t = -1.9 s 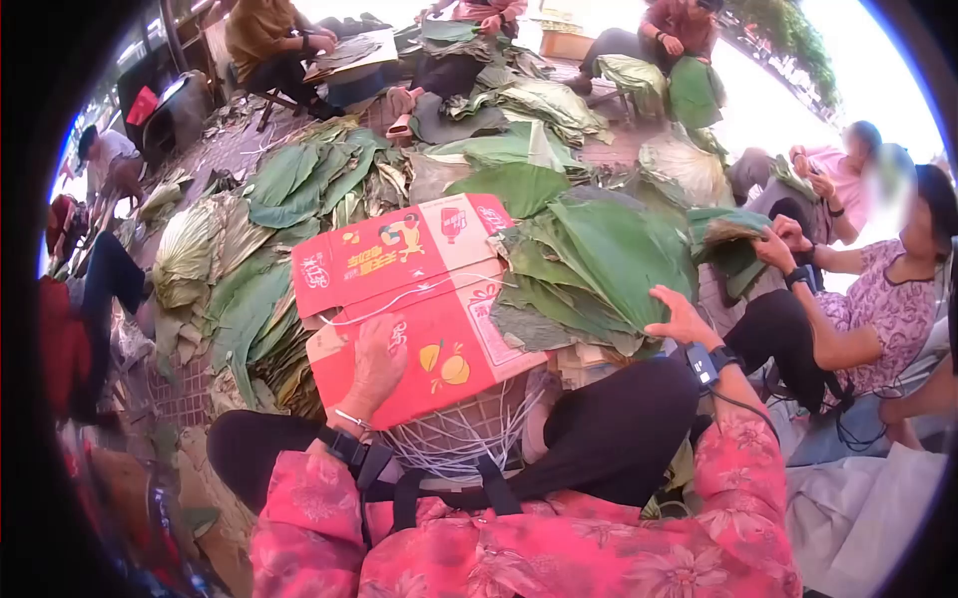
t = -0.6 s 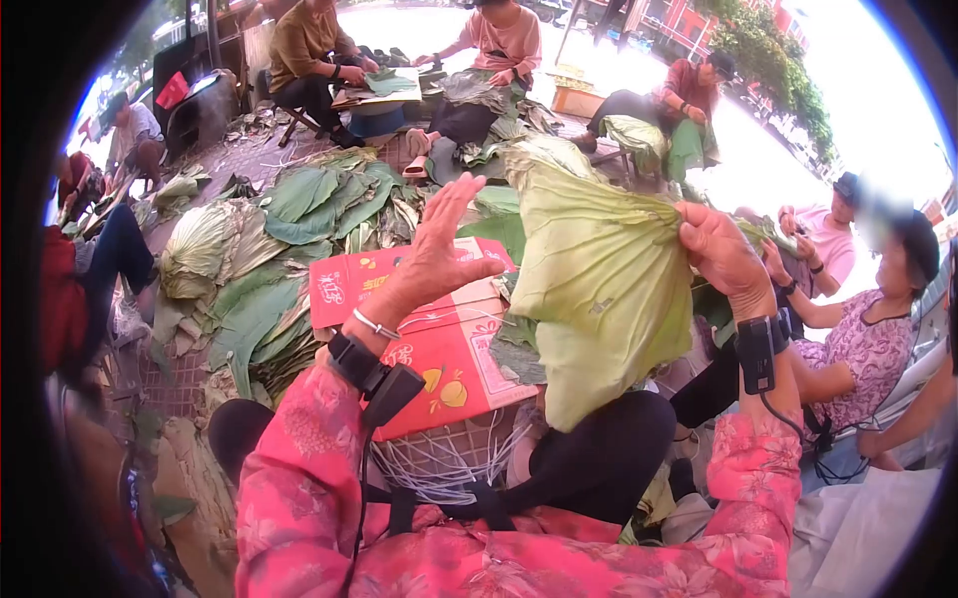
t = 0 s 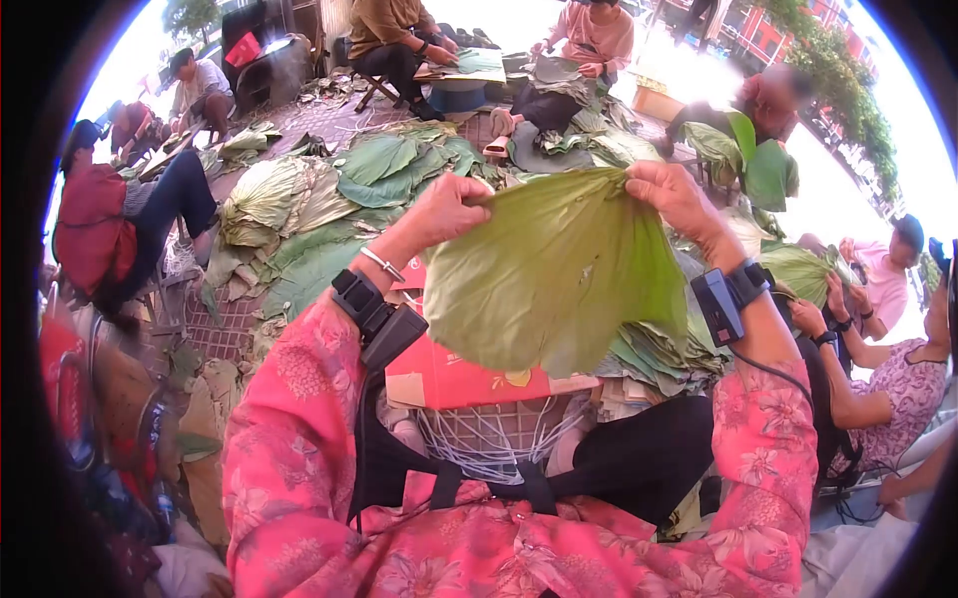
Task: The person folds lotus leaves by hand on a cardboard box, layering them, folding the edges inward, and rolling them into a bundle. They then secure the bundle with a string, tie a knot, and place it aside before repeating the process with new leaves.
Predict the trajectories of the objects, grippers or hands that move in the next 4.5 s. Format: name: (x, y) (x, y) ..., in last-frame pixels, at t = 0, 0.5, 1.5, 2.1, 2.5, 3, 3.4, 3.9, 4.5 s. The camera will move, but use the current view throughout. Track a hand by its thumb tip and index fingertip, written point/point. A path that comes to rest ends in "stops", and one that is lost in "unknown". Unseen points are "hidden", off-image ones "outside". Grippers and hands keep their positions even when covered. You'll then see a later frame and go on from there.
large green lotus leaf: (554, 269) (492, 268) (471, 283) (475, 278) (468, 273) (492, 276) stops
blue-green lotus leaf: hidden (774, 261) (774, 261) (774, 261) (774, 261) (774, 261) (680, 293) (712, 267) (685, 296)
left hand: (484, 215)/(492, 214) (406, 306)/(422, 297) (527, 313)/(522, 275) (528, 312)/(521, 275) (527, 313)/(521, 276) (526, 315)/(520, 275) (522, 325)/(523, 280) (503, 345)/(508, 302) (501, 356)/(508, 314)
right hand: (628, 187)/(623, 189) (528, 335)/(522, 324) (578, 256)/(583, 254) (588, 244)/(593, 224) (533, 270)/(539, 245) (670, 324)/(679, 302) (695, 345)/(699, 334) (752, 280)/(755, 279) (713, 355)/(712, 345)

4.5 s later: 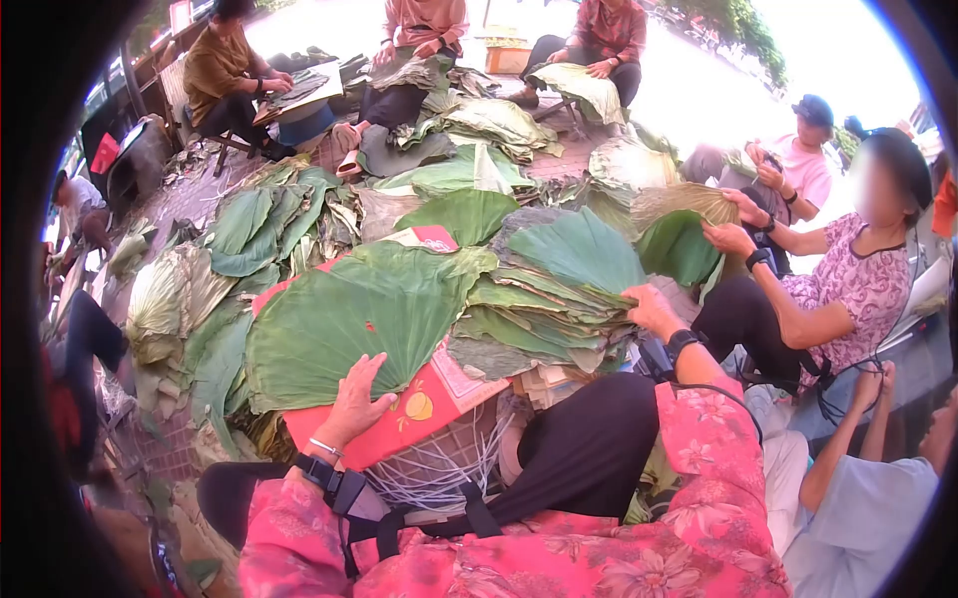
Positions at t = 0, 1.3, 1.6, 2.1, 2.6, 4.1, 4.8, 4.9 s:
blue-green lotus leaf: (581, 251) (410, 316) (369, 320) (366, 305) (335, 187) (363, 310) (354, 320) (350, 322)
gray-brown lotus leaf: hidden hidden (555, 252) (555, 252) (555, 252) (555, 252) (553, 231) (542, 232)
left hand: (392, 400)/(382, 355) (370, 311)/(370, 290) (338, 319)/(340, 295) (311, 317)/(312, 299) (274, 235)/(270, 224) (375, 369)/(349, 334) (365, 361)/(337, 329) (361, 356)/(334, 324)
right hand: (628, 310)/(623, 299) (417, 256)/(411, 218) (407, 323)/(409, 296) (391, 295)/(375, 277) (376, 184)/(362, 174) (406, 343)/(404, 303) (612, 261)/(610, 261) (612, 225)/(611, 227)

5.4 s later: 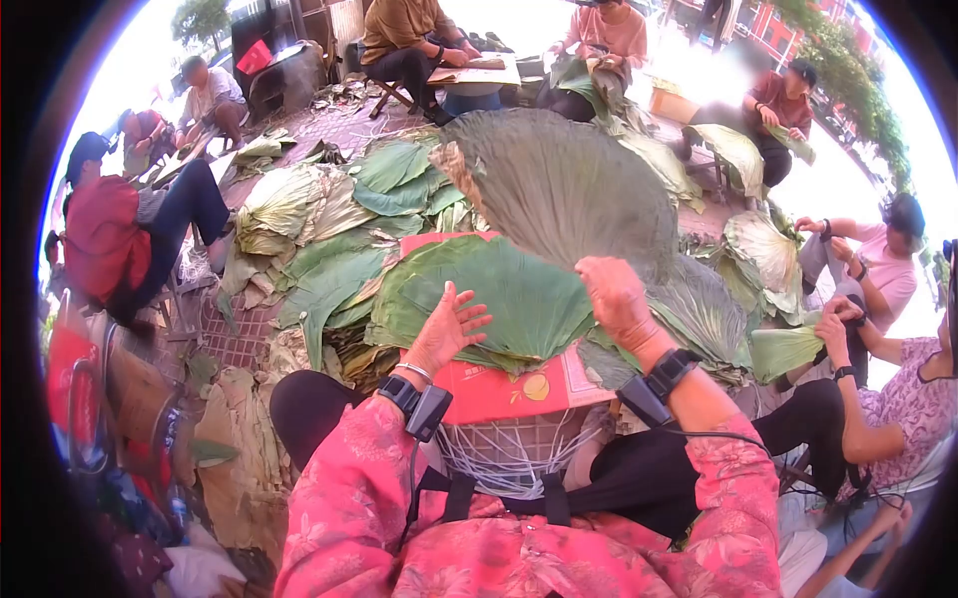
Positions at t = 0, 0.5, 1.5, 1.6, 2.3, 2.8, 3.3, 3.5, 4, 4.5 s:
large green lotus leaf: (389, 311) (389, 311) (389, 311) (389, 311) (389, 311) (389, 311) (389, 311) (410, 332) (518, 280) (512, 283)
gray-brown lotus leaf: (566, 194) (498, 283) (518, 289) (516, 287) (514, 275) (524, 278) (513, 274) (510, 270) (447, 269) (437, 273)
left hand: (447, 282)/(473, 293) (446, 302)/(434, 303) (541, 356)/(531, 324) (551, 335)/(545, 310) (549, 330)/(551, 316) (556, 331)/(552, 310) (554, 340)/(556, 310) (554, 335)/(551, 305) (475, 261)/(506, 267) (488, 304)/(488, 294)
right hand: (588, 279)/(583, 271) (533, 360)/(525, 348) (591, 325)/(590, 326) (598, 324)/(601, 324) (549, 303)/(554, 298) (600, 316)/(603, 316) (598, 291)/(599, 290) (589, 293)/(595, 294) (508, 340)/(521, 309) (527, 300)/(537, 274)

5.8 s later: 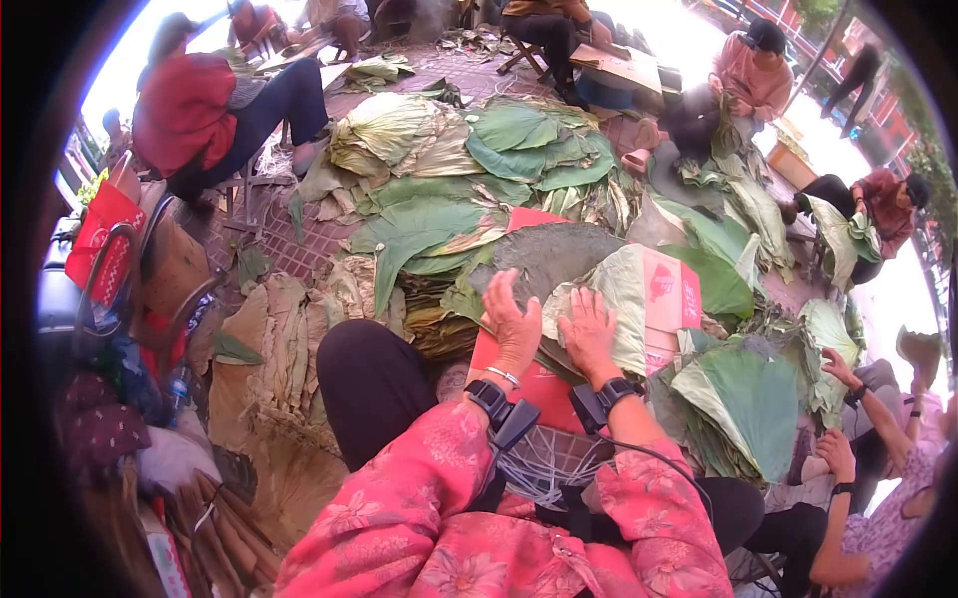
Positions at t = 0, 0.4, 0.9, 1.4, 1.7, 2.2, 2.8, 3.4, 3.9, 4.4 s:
large green lotus leaf: (611, 303) (607, 302) (601, 293) (610, 300) (608, 301) (595, 296) (589, 295) (594, 289) (600, 297) (593, 300)
gray-brown lotus leaf: (551, 260) (561, 257) (540, 263) (548, 262) (549, 262) (599, 278) hidden hidden hidden hidden
left hand: (532, 294)/(510, 275) (535, 313)/(527, 286) (549, 332)/(528, 286) (480, 277)/(491, 292) (518, 305)/(463, 289) (576, 304)/(570, 309) (594, 347)/(597, 325) (609, 334)/(604, 310) (620, 362)/(608, 332) (569, 307)/(555, 281)
right hand: (561, 321)/(576, 292) (560, 320)/(574, 292) (562, 319)/(575, 294) (560, 320)/(575, 291) (560, 320)/(574, 292) (562, 327)/(575, 306) (559, 334)/(568, 310) (600, 325)/(600, 314) (669, 312)/(672, 292) (613, 316)/(611, 302)

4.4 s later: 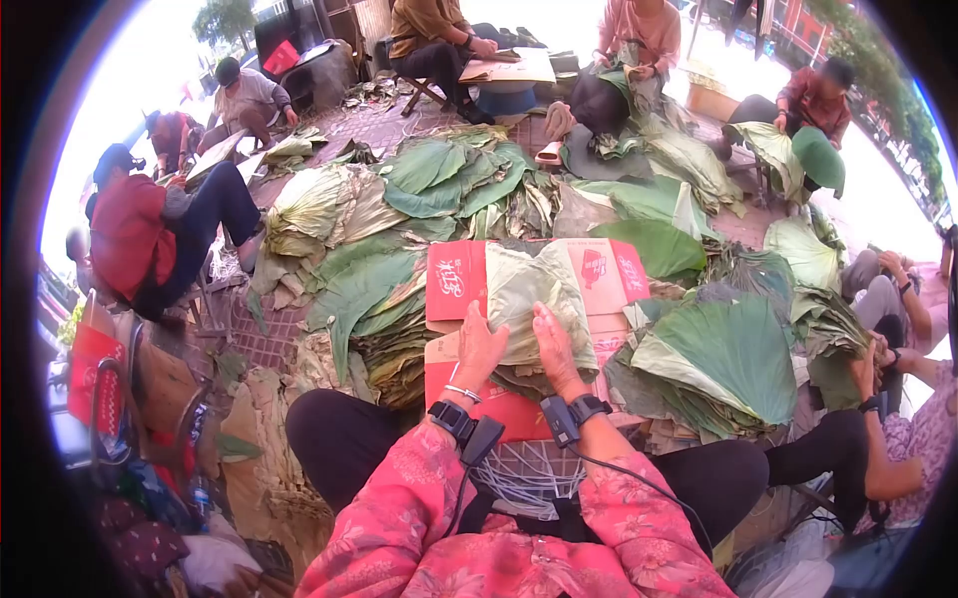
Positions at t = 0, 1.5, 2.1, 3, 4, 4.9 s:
white string: (454, 368) (454, 368) (454, 368) (454, 368) (454, 368) (487, 350)
left hand: (498, 323)/(478, 303) (553, 337)/(548, 309) (563, 349)/(559, 322) (558, 351)/(555, 324) (558, 352)/(555, 328) (464, 337)/(481, 364)
right hand: (540, 318)/(539, 305) (559, 308)/(565, 306) (579, 332)/(580, 331) (622, 324)/(621, 326) (586, 301)/(591, 302) (541, 323)/(548, 323)

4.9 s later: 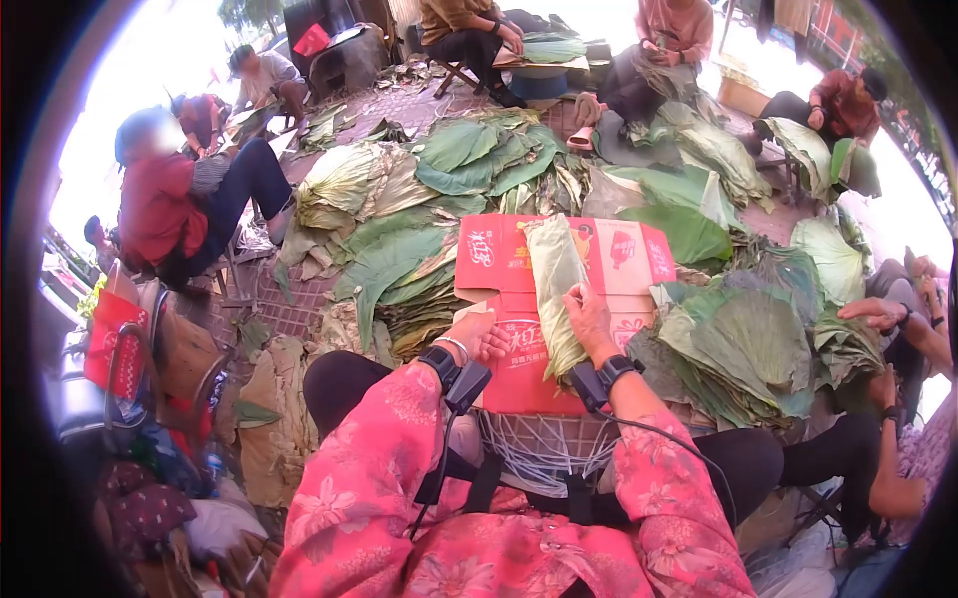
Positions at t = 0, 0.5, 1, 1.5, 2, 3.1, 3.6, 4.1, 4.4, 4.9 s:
large green lotus leaf: (560, 293) (559, 293) (558, 308) (562, 316) stops
white string: (512, 321) (518, 284) (571, 294) (576, 299) (592, 331) (579, 305) (581, 312) (576, 320) (578, 320) (587, 323)
left hand: (490, 308)/(505, 335) (542, 292)/(532, 309) (572, 308)/(570, 306) (573, 306)/(579, 317) (586, 315)/(589, 320) (577, 303)/(586, 313) (579, 317)/(583, 306) (576, 322)/(571, 318) (576, 321)/(572, 320) (574, 332)/(565, 332)
right hand: (567, 297)/(573, 297) (564, 301)/(570, 301) (574, 302)/(577, 304) (584, 312)/(597, 316) (583, 343)/(601, 342) (585, 304)/(585, 304) (591, 316)/(585, 310) (581, 326)/(576, 324) (587, 316)/(585, 313) (601, 325)/(602, 323)

